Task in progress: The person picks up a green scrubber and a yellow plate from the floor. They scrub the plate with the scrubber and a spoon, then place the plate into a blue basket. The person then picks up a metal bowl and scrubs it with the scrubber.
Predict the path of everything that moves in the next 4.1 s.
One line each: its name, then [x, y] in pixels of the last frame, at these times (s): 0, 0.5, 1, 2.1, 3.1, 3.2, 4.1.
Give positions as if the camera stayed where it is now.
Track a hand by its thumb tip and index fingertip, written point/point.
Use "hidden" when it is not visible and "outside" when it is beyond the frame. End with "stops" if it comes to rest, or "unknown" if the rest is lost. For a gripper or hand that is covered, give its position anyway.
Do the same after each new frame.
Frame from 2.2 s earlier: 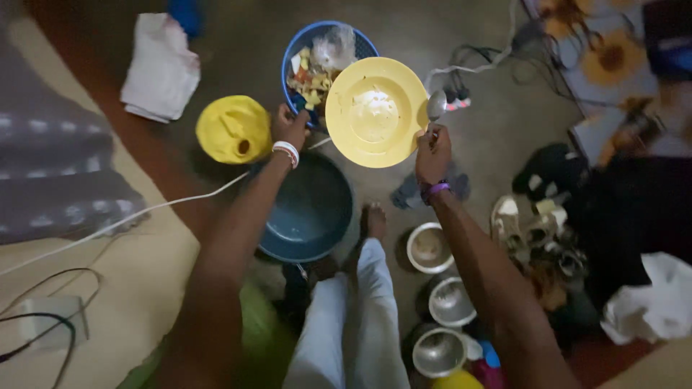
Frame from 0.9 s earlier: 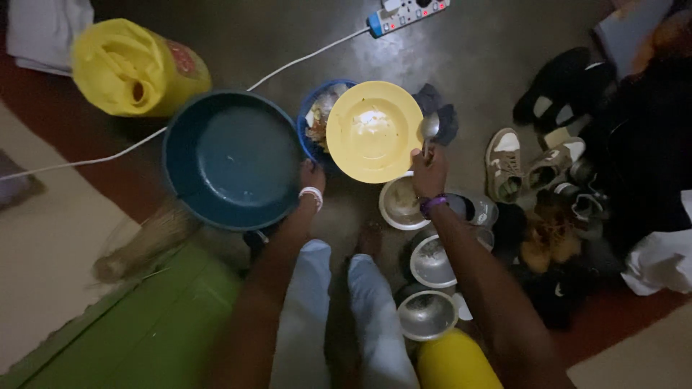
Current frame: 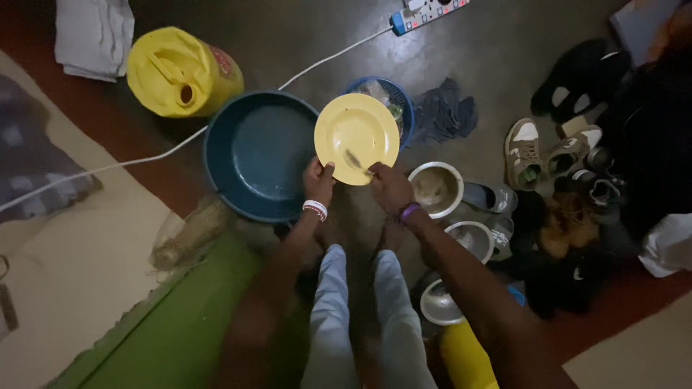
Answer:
yellow plate: [357, 138] [348, 139] [343, 139] [337, 135] [334, 130] stops
metal spoon: [358, 163] [350, 134] [348, 134] [363, 135] [352, 140] [336, 152] [348, 143]
left hand: [331, 161]/[329, 152] [323, 163]/[323, 152] [321, 169]/[321, 156] [318, 165]/[311, 151] [316, 164]/[310, 152] [315, 162]/[312, 149] [312, 160]/[308, 147]
right hand: [374, 178]/[373, 169] [364, 157]/[359, 146] [361, 155]/[357, 143] [373, 158]/[371, 146] [366, 164]/[366, 151] [355, 170]/[352, 160] [368, 164]/[364, 153]

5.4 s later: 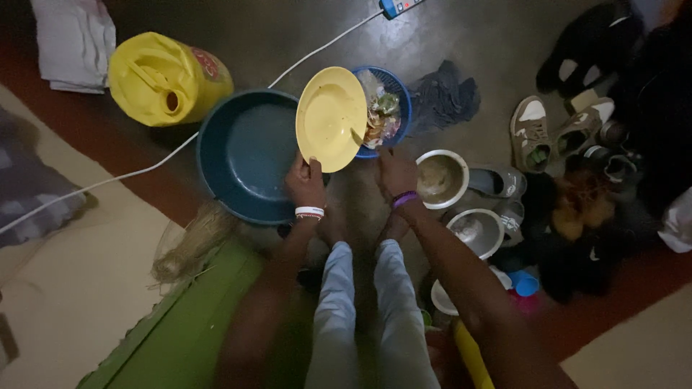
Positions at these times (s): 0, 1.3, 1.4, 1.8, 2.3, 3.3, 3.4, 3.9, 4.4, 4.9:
yellow plate: [331, 119] [337, 129] [340, 130] [336, 129] [337, 128] [334, 130] [332, 130] [336, 136] [335, 135] [330, 133]
metal spoon: [360, 139] [358, 140] [368, 131] [365, 135] [355, 142] [378, 129] [374, 128] [356, 136] stops
right hand: [377, 167]/[374, 154] [380, 160]/[374, 146] [386, 155]/[379, 140] [373, 156]/[375, 148] [369, 162]/[373, 154] [391, 153]/[386, 140] [389, 153]/[385, 143] [377, 154]/[372, 142] [379, 155]/[376, 145] [377, 158]/[377, 149]

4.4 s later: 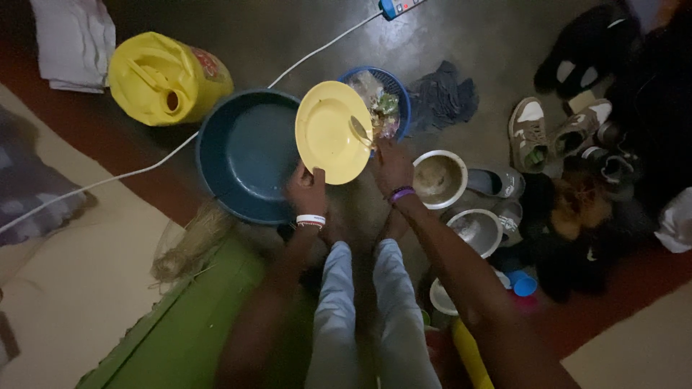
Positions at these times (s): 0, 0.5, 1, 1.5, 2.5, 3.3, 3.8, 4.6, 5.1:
yellow plate: [334, 132] [329, 130] [329, 129] [328, 125] [337, 130] [335, 135] [330, 131] [330, 133] [352, 146]
metal spoon: [361, 133] [358, 136] [367, 135] [360, 142] [342, 152] [375, 138] [354, 150] [370, 128] [340, 147]
right hand: [379, 152]/[376, 141] [377, 155]/[377, 145] [382, 155]/[381, 144] [379, 158]/[380, 150] [364, 169]/[362, 161] [383, 155]/[380, 145] [373, 163]/[372, 154] [386, 148]/[385, 142] [363, 162]/[359, 153]

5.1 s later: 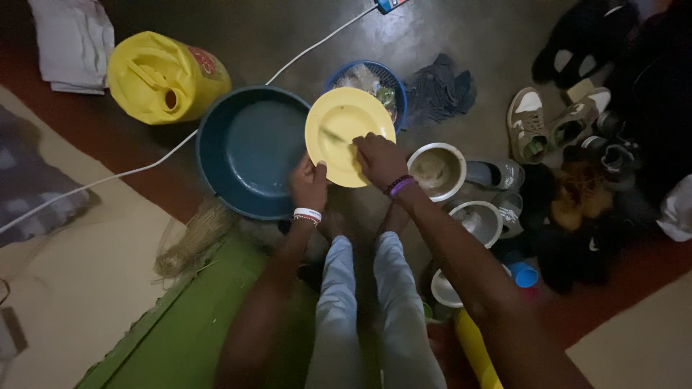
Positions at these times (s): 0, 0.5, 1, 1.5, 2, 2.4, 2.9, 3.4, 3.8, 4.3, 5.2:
metal spoon: [337, 137] [362, 117] [362, 118] [379, 122] [377, 120] [367, 123] [361, 130] [358, 133] [351, 125] [345, 138] [366, 123]
right hand: [360, 152]/[357, 143] [370, 139]/[369, 129] [368, 140]/[368, 130] [382, 140]/[383, 133] [380, 139]/[382, 130] [373, 144]/[373, 137] [379, 148]/[379, 143] [374, 151]/[374, 143] [363, 145]/[362, 139] [361, 154]/[361, 147] [380, 144]/[380, 135]

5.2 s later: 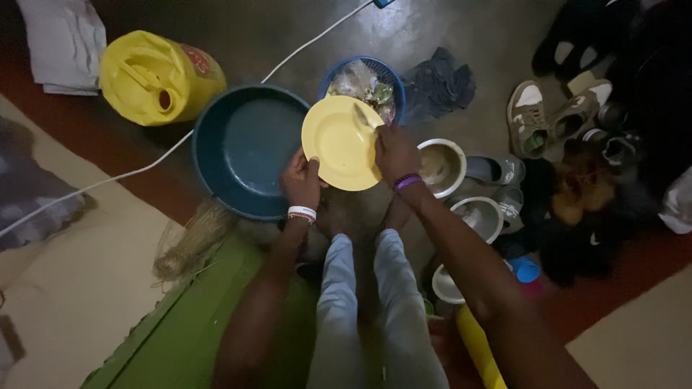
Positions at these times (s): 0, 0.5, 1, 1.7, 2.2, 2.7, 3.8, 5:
yellow plate: [344, 143] [344, 144] [339, 135] [318, 131] [321, 127] [333, 132] [326, 132] [323, 134]
metal spoon: [364, 118] [356, 118] [369, 121] [391, 135] [385, 136] [388, 136] [385, 146] [379, 133]
left hand: [316, 158]/[309, 143] [318, 159]/[311, 145] [314, 157]/[303, 140] [301, 155]/[285, 140] [306, 154]/[290, 139] [310, 159]/[296, 143] [309, 164]/[293, 148] [305, 166]/[289, 150]
right hand: [379, 139]/[378, 130] [375, 138]/[374, 129] [384, 140]/[383, 131] [397, 147]/[396, 137] [394, 154]/[392, 141] [391, 152]/[390, 140] [386, 163]/[386, 147] [383, 154]/[378, 141]

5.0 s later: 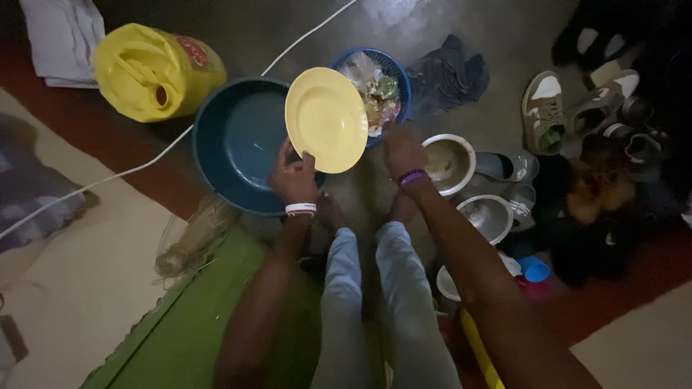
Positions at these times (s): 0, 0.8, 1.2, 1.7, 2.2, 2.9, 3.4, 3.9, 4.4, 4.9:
yellow plate: [327, 120] [321, 119] [318, 116] [342, 115] [357, 112] [313, 128] [311, 118] [357, 139] [399, 165] [425, 174]
metal spoon: [386, 119] [383, 116] [391, 127] [397, 119] [425, 124] [371, 97] [368, 97] [404, 131] [438, 178] [464, 201]
left hand: [308, 154]/[291, 137] [302, 152]/[288, 135] [299, 148]/[284, 132] [315, 145]/[301, 131] [328, 144]/[319, 135] [303, 163]/[288, 153] [295, 156]/[282, 147] [331, 175]/[318, 161] [352, 181]/[351, 167] [376, 179]/[375, 168]
right hand: [390, 141]/[385, 128] [385, 140]/[382, 128] [394, 143]/[391, 130] [394, 134]/[396, 143] [418, 140]/[420, 144] [375, 119]/[382, 118] [368, 110]/[376, 106] [403, 153]/[411, 152] [431, 199]/[441, 194] [453, 220]/[462, 218]

